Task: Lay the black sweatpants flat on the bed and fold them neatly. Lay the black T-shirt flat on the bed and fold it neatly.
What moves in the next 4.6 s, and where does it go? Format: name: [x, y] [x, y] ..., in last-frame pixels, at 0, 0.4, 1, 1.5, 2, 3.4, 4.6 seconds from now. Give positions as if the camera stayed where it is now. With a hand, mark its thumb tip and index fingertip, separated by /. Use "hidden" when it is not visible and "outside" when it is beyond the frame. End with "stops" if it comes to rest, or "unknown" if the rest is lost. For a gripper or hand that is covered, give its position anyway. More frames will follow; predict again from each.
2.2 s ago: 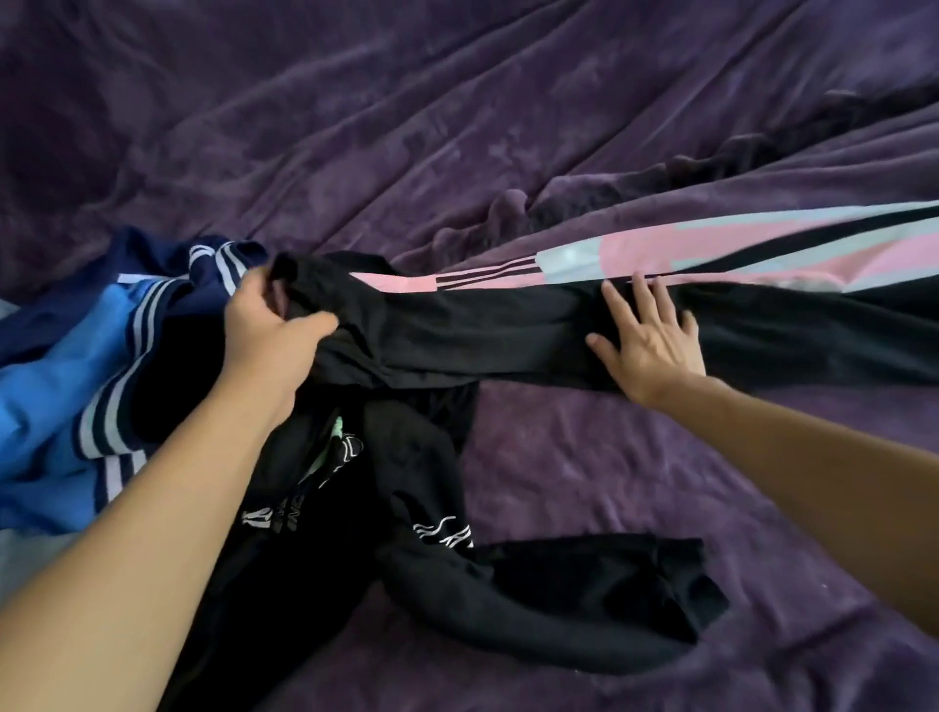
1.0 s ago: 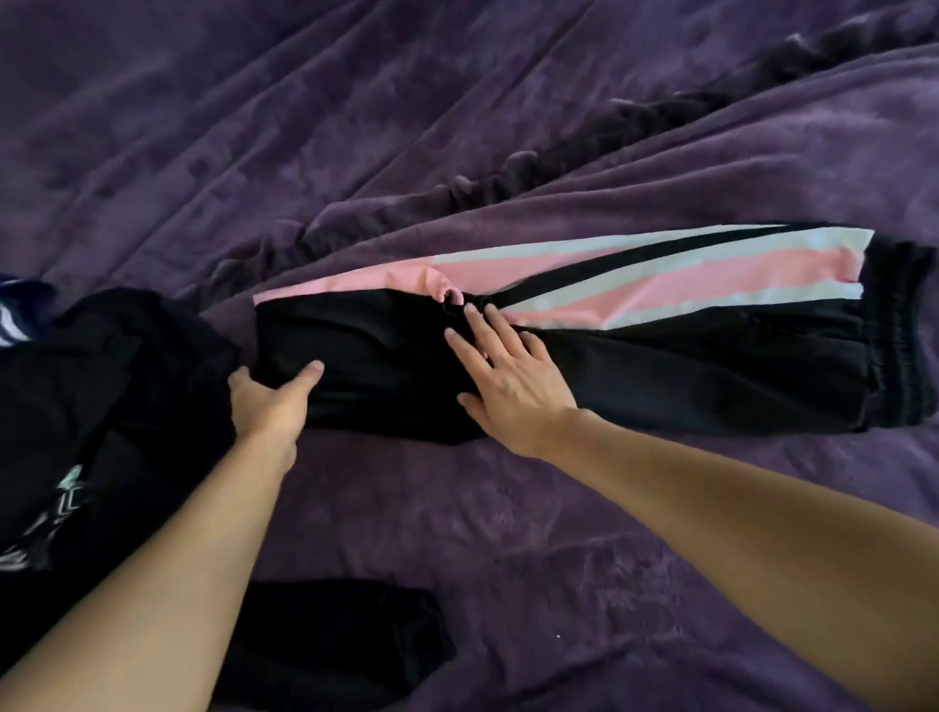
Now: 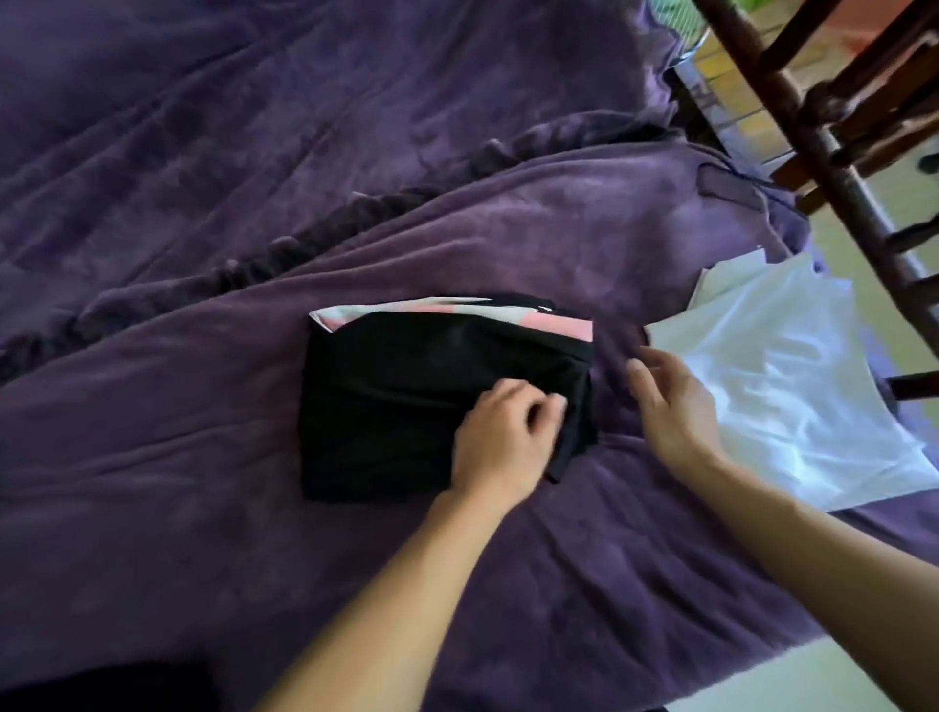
black sweatpants with pink and white stripes: [445, 396] [436, 399] [644, 200] [701, 190] hidden hidden hidden
left hand: [554, 397]/[541, 407] [347, 378]/[300, 372] [526, 89]/[525, 83] [653, 177]/[641, 139] [605, 264]/[578, 246] outside outside
right hand: [630, 364]/[636, 352] [507, 373]/[567, 331] [774, 208]/[799, 198] [756, 252]/[797, 210] [767, 258]/[853, 204] outside outside

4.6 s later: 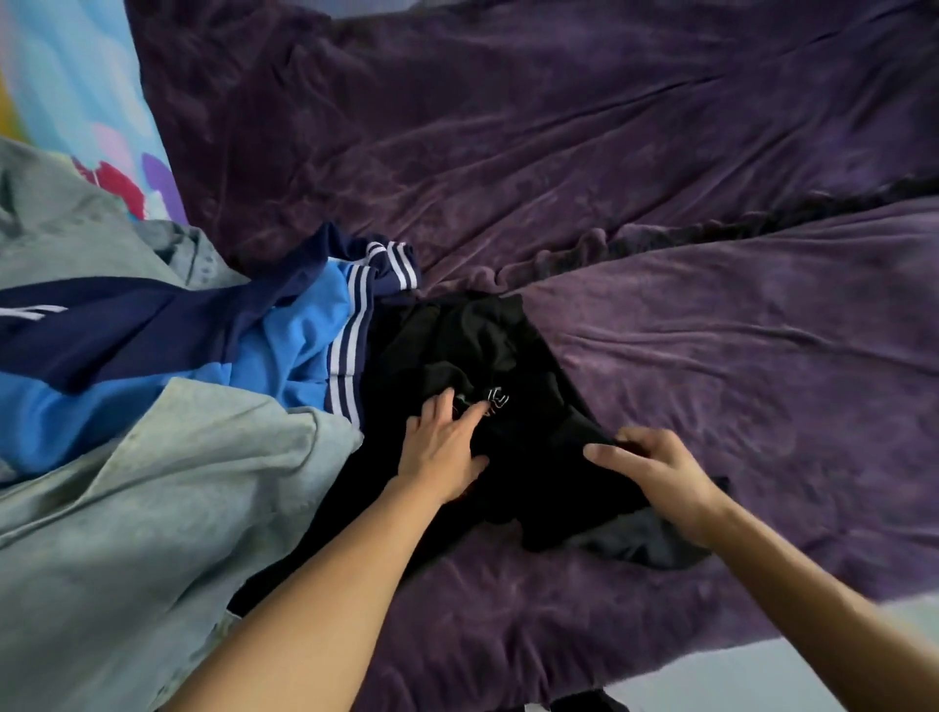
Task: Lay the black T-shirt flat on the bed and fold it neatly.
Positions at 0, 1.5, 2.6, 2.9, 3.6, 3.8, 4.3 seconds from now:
plain black T-shirt: [536, 448] hidden [339, 510] [430, 456] [640, 402] [521, 518] hidden

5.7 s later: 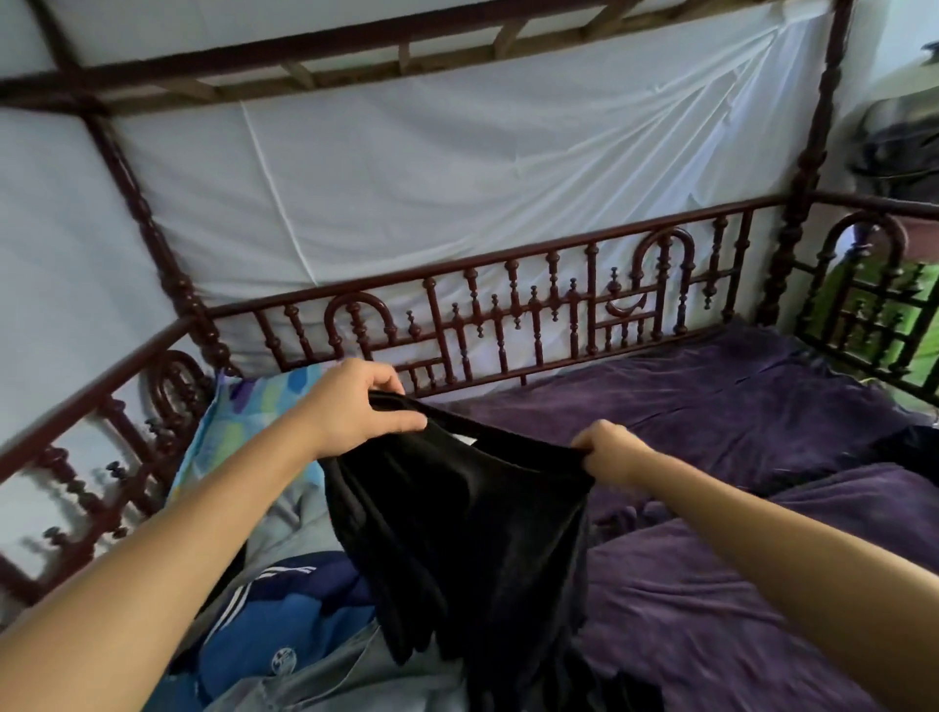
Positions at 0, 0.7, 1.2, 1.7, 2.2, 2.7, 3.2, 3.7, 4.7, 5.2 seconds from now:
plain black T-shirt: [477, 551] [539, 468] [727, 574] [909, 589] [872, 611] [832, 647] [791, 619] [784, 600] [802, 592] [759, 558]
left hand: [424, 417]/[402, 412] [367, 269]/[353, 271] [605, 348]/[614, 339] [840, 432]/[851, 434] [759, 533]/[753, 529] [661, 582]/[639, 563] [616, 526]/[608, 520] outside outside [647, 553]/[639, 544]
right hand: [593, 464]/[581, 474] [670, 327]/[722, 363] [910, 491]/[922, 530] outside outside [792, 519]/[782, 507] [782, 459]/[783, 451] outside outside [834, 448]/[819, 445]

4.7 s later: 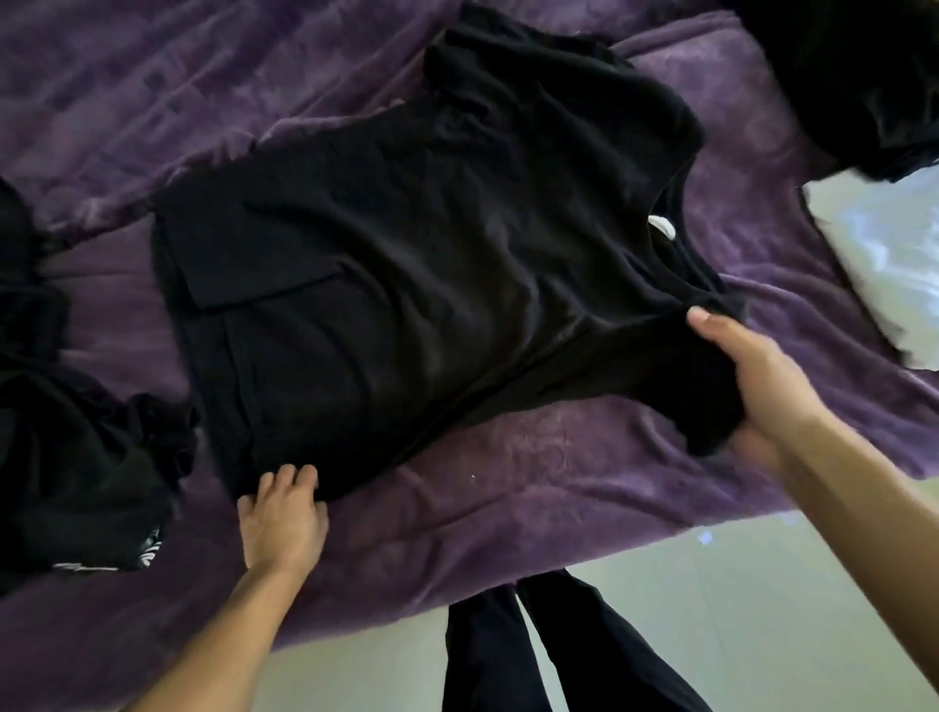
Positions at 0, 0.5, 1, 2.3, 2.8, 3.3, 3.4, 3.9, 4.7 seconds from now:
plain black T-shirt: [433, 272] [418, 209] [411, 214] [415, 202] [416, 209] [353, 191] [311, 203] [338, 228] [217, 218]
left hand: [308, 510]/[306, 492] [155, 228]/[142, 212] [244, 228]/[226, 203] [498, 164]/[504, 131] [477, 218]/[485, 177] [283, 287]/[272, 262] [261, 298]/[252, 277] [361, 283]/[367, 248] [75, 340]/[76, 326]
right hand: [685, 313]/[656, 312] outside [541, 159]/[553, 110] [605, 154]/[573, 131] [569, 85]/[634, 78] [425, 51]/[429, 53] [341, 83]/[349, 80] [437, 188]/[473, 188] [148, 284]/[149, 248]

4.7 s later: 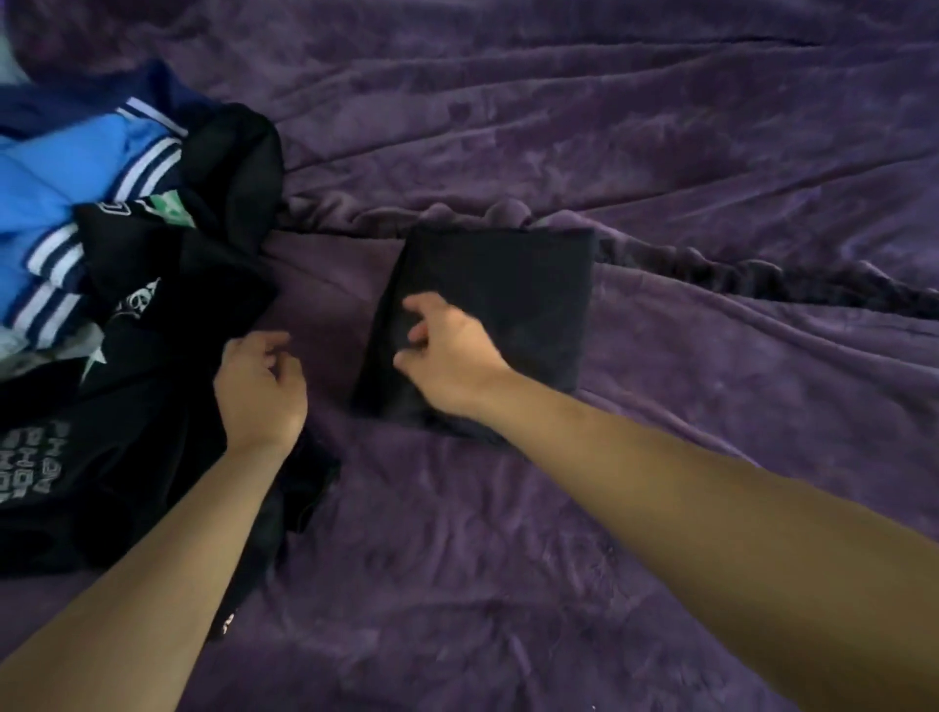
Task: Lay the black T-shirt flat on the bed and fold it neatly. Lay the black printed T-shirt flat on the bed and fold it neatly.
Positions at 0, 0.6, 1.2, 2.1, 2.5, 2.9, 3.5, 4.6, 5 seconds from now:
plain black T-shirt: [491, 316] [481, 346] outside outside outside outside stops
black printed long-sleeve shirt: [154, 367] [154, 367] [154, 367] [154, 367] [154, 367] [154, 367] [154, 367] [199, 422] outside
left hand: [281, 358]/[285, 337] [427, 324]/[414, 275] [907, 529]/[912, 498] outside outside outside outside outside outside
right hand: [395, 355]/[405, 308] [526, 340]/[580, 292] outside outside outside outside outside [101, 515]/[103, 504] unknown

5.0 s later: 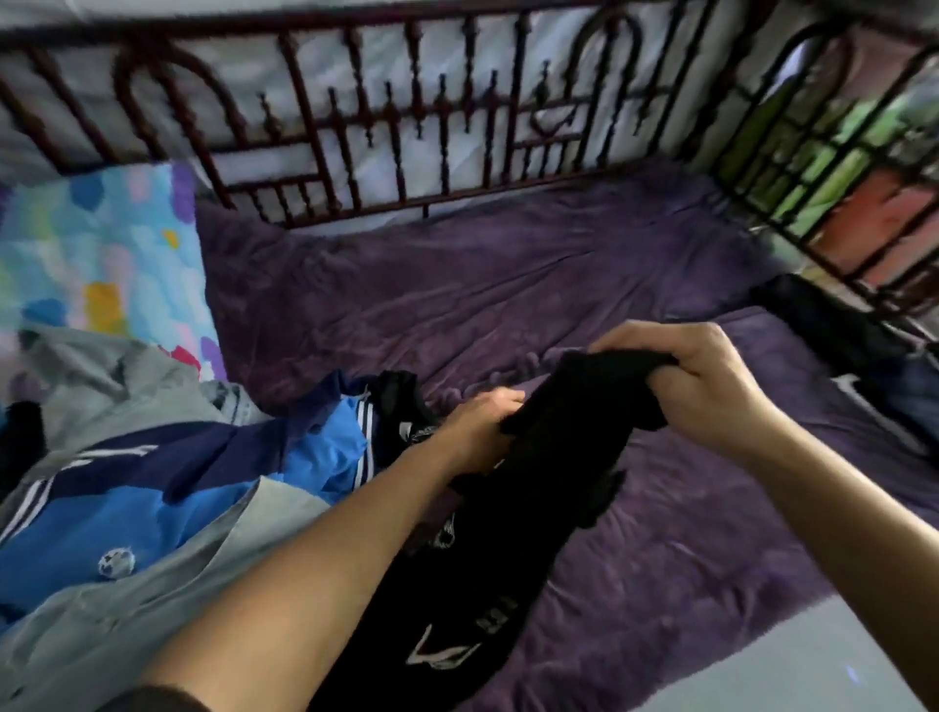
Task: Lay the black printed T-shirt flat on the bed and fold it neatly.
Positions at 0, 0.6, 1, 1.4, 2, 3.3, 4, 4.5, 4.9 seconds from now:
black printed long-sleeve shirt: [506, 529] [622, 371] [622, 387] [574, 430] [577, 348] [728, 459] [682, 458] [697, 455] [699, 431]
left hand: [523, 437]/[523, 424] [549, 357]/[558, 304] [553, 233]/[522, 253] [468, 314]/[460, 303] outside [809, 283]/[808, 282] [818, 555]/[790, 556] [824, 553]/[831, 555] [761, 474]/[772, 473]
right hand: [655, 390]/[585, 363] [872, 305]/[900, 296] outside/[933, 243] outside outside outside [887, 495]/[854, 473] [917, 490]/[901, 482] [907, 454]/[904, 455]

